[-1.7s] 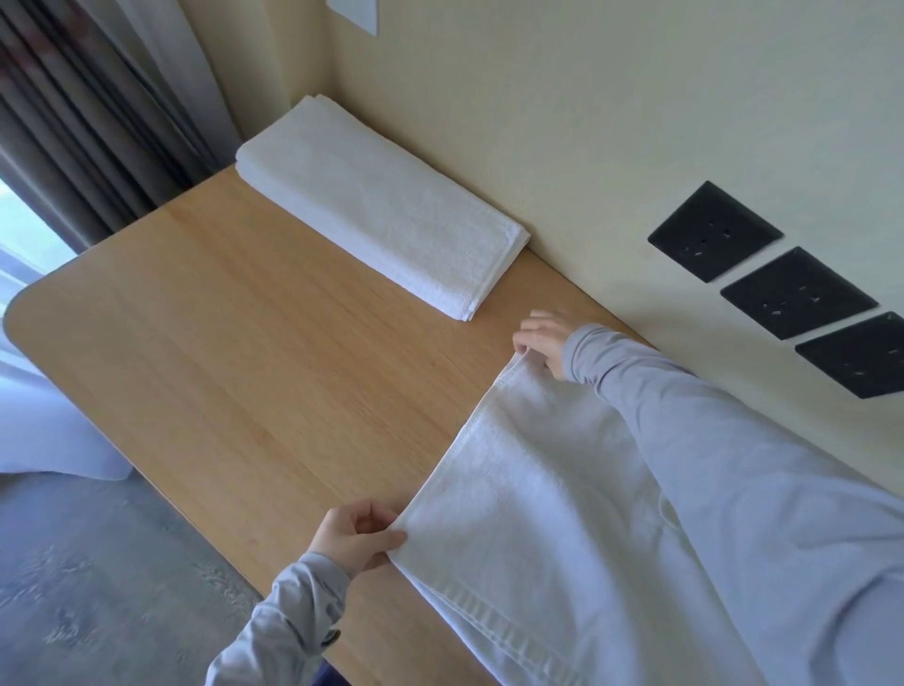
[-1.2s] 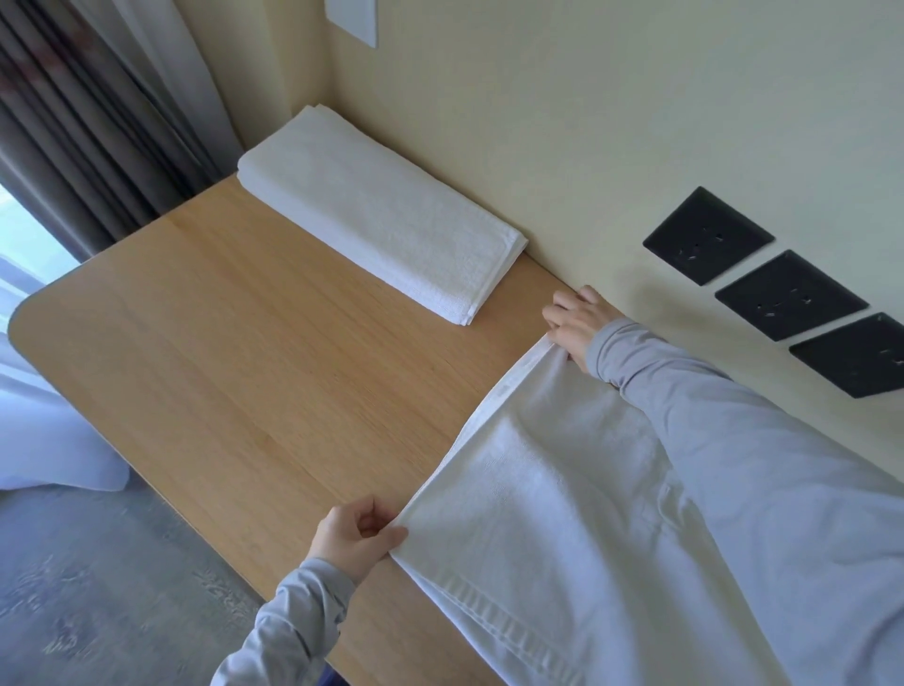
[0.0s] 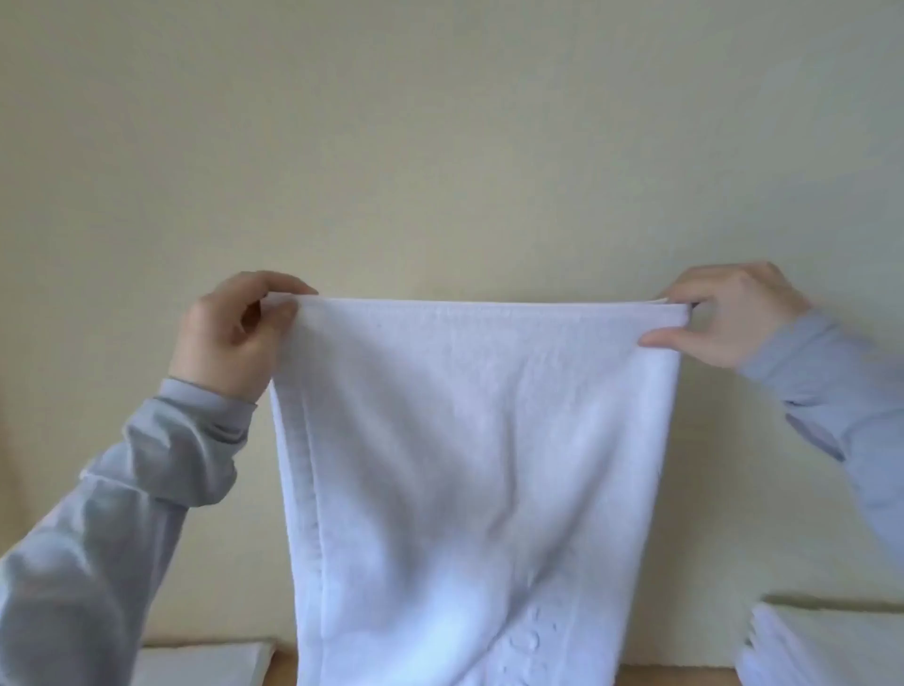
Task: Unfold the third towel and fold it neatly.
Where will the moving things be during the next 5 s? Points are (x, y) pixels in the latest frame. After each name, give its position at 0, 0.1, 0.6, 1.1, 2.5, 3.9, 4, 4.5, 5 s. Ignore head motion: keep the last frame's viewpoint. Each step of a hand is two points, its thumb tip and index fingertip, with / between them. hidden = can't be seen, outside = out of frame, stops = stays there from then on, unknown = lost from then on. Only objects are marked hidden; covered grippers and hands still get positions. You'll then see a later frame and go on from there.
white U Hotel towel: (473, 495) (501, 449) (535, 430) (517, 414) (669, 408) outside outside outside outside
left hand: (286, 306)/(313, 299) (291, 228)/(321, 225) (340, 252)/(365, 252) (350, 210)/(372, 211) (556, 208)/(583, 192) outside outside outside outside
right hand: (639, 337)/(672, 318) (682, 288)/(736, 277) (751, 288)/(819, 274) (779, 293)/(757, 228) outside outside outside outside outside

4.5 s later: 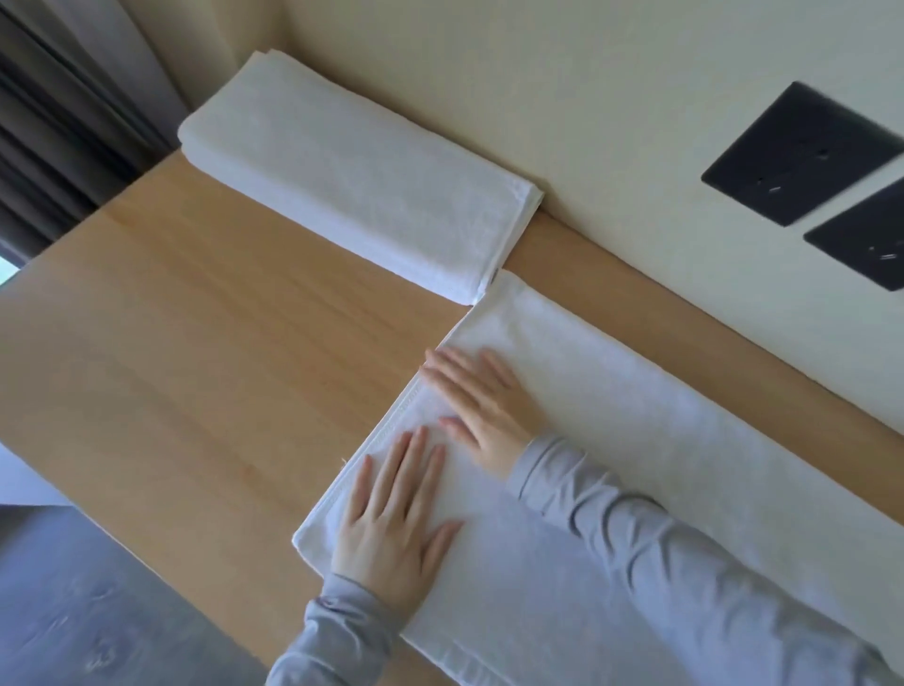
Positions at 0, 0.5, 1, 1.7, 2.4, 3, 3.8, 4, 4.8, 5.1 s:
white U Hotel towel: (593, 566) (593, 566) (593, 566) (593, 566) (593, 566) (593, 566) (670, 593) (686, 610) (727, 643) (738, 650)
left hand: (456, 515)/(432, 454) (452, 501)/(408, 435) (453, 496)/(399, 430) (529, 534)/(485, 462) (653, 596)/(620, 515) (659, 601)/(625, 518) outside/(705, 634) outside/(713, 638) outside/(712, 640) outside/(882, 667)
right hand: (445, 408)/(431, 370) (512, 327)/(503, 282) (663, 397)/(675, 352) (824, 497)/(828, 458) outside outside outside outside outside outside

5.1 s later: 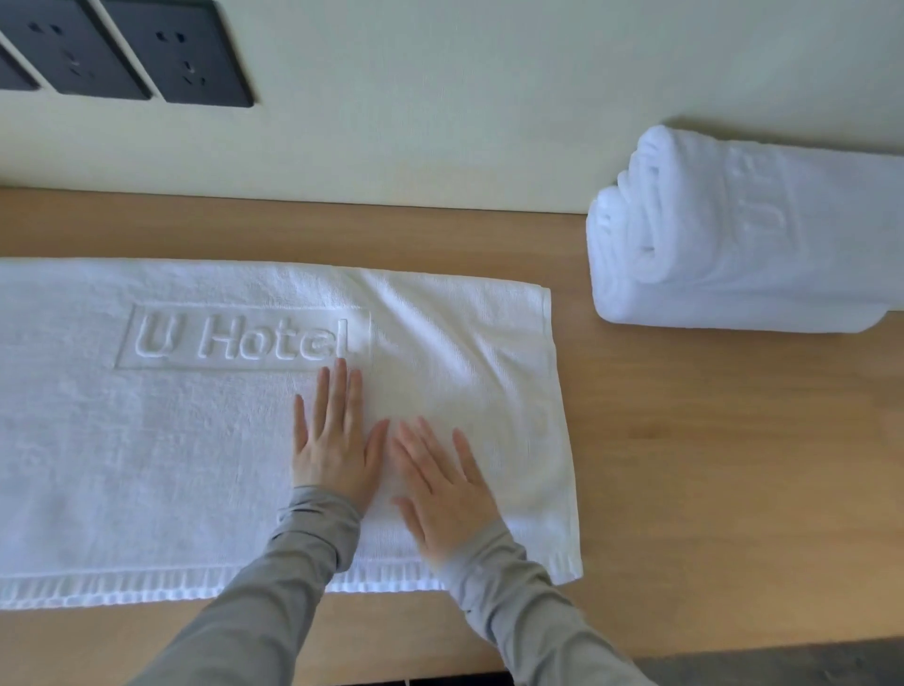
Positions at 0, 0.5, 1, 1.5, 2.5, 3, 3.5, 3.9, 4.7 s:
white U Hotel towel: (261, 427) (261, 427) (261, 427) (256, 423) (250, 432) (250, 432) (250, 432) (292, 436) (286, 431)
left hand: (383, 414)/(348, 370) (377, 416)/(344, 382) (378, 415)/(346, 382) (376, 417)/(347, 380) (376, 418)/(348, 382) (378, 420)/(348, 381) (380, 420)/(334, 384) (435, 535)/(435, 569) (459, 536)/(376, 588)
right hand: (405, 491)/(404, 443) (443, 383)/(450, 337) (494, 297)/(501, 264) (537, 283)/(541, 292) (434, 334)/(454, 291) (445, 474)/(470, 423) (517, 390)/(519, 341) (505, 295)/(505, 264) (506, 240)/(495, 222)

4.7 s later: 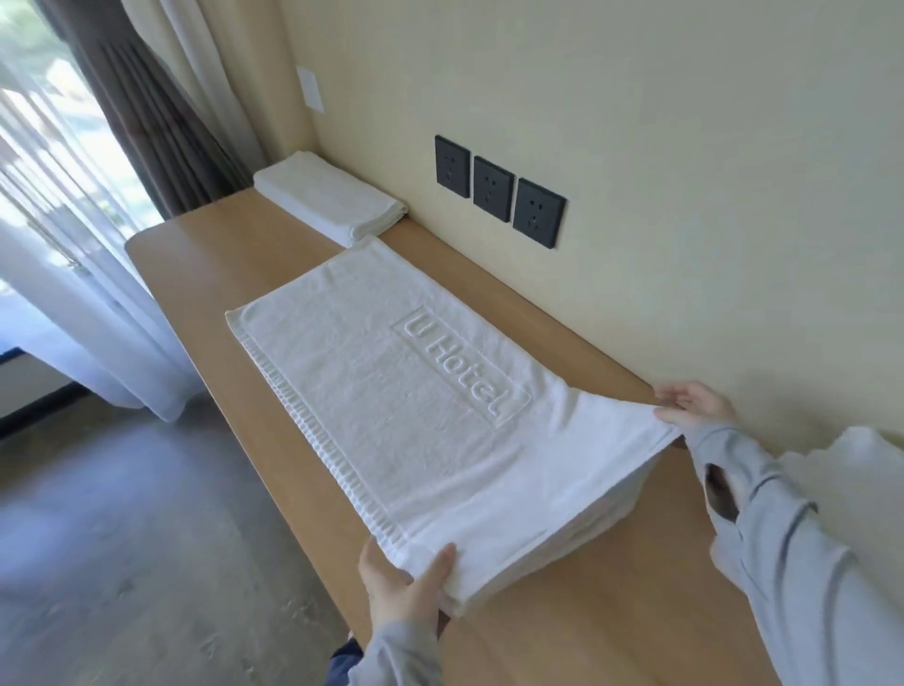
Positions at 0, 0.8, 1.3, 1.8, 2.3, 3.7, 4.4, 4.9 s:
white U Hotel towel: (424, 417) (362, 322) (351, 340) (349, 323) (344, 327) (349, 332) (374, 357) (377, 376)
left hand: (454, 548)/(387, 532) (237, 314)/(227, 345) (234, 318)/(228, 316) (281, 303)/(261, 301) (261, 290)/(249, 295) (274, 337)/(268, 366) (344, 285)/(338, 292) (320, 359)/(343, 345)
right hand: (656, 418)/(653, 398) (413, 178)/(418, 185) (368, 236)/(375, 234) (355, 257)/(350, 250) (352, 256)/(353, 244) (416, 280)/(450, 281) (450, 398)/(459, 423) (380, 421)/(415, 414)

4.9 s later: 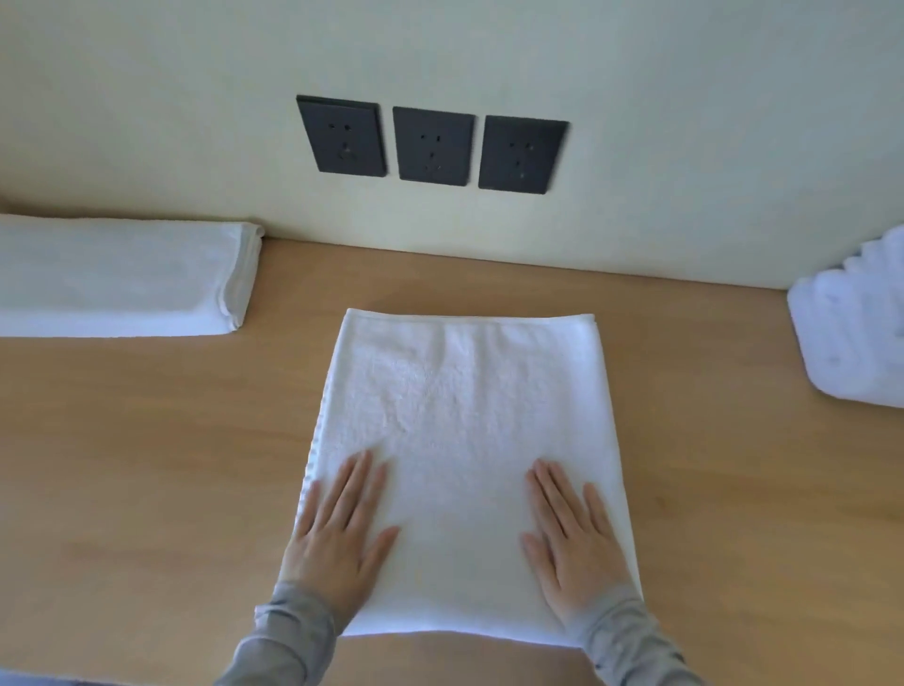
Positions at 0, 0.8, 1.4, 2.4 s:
white U Hotel towel: (466, 474) (466, 454) (467, 364) (463, 356)
left hand: (390, 518)/(377, 468) (312, 553)/(334, 499) (331, 291)/(331, 310) (476, 320)/(460, 284)
right hand: (529, 523)/(535, 476) (610, 565)/(606, 505) (572, 295)/(595, 298) (565, 291)/(589, 266)

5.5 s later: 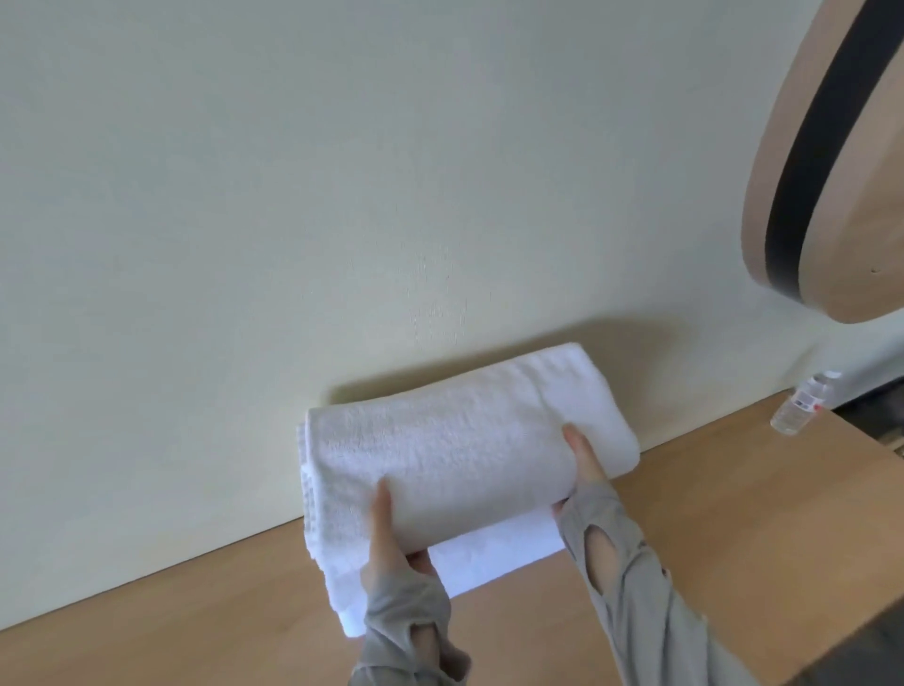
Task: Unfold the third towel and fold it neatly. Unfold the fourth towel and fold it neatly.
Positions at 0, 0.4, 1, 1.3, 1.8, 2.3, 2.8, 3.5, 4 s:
white U Hotel towel: (463, 446) (474, 448) (456, 452) (468, 442) (456, 473) (456, 473) (456, 473) hidden hidden
left hand: (388, 479)/(384, 508) (303, 440)/(309, 484) (311, 455)/(308, 490) (346, 428)/(295, 407) (404, 480)/(377, 423) (337, 467)/(320, 425) outside unknown

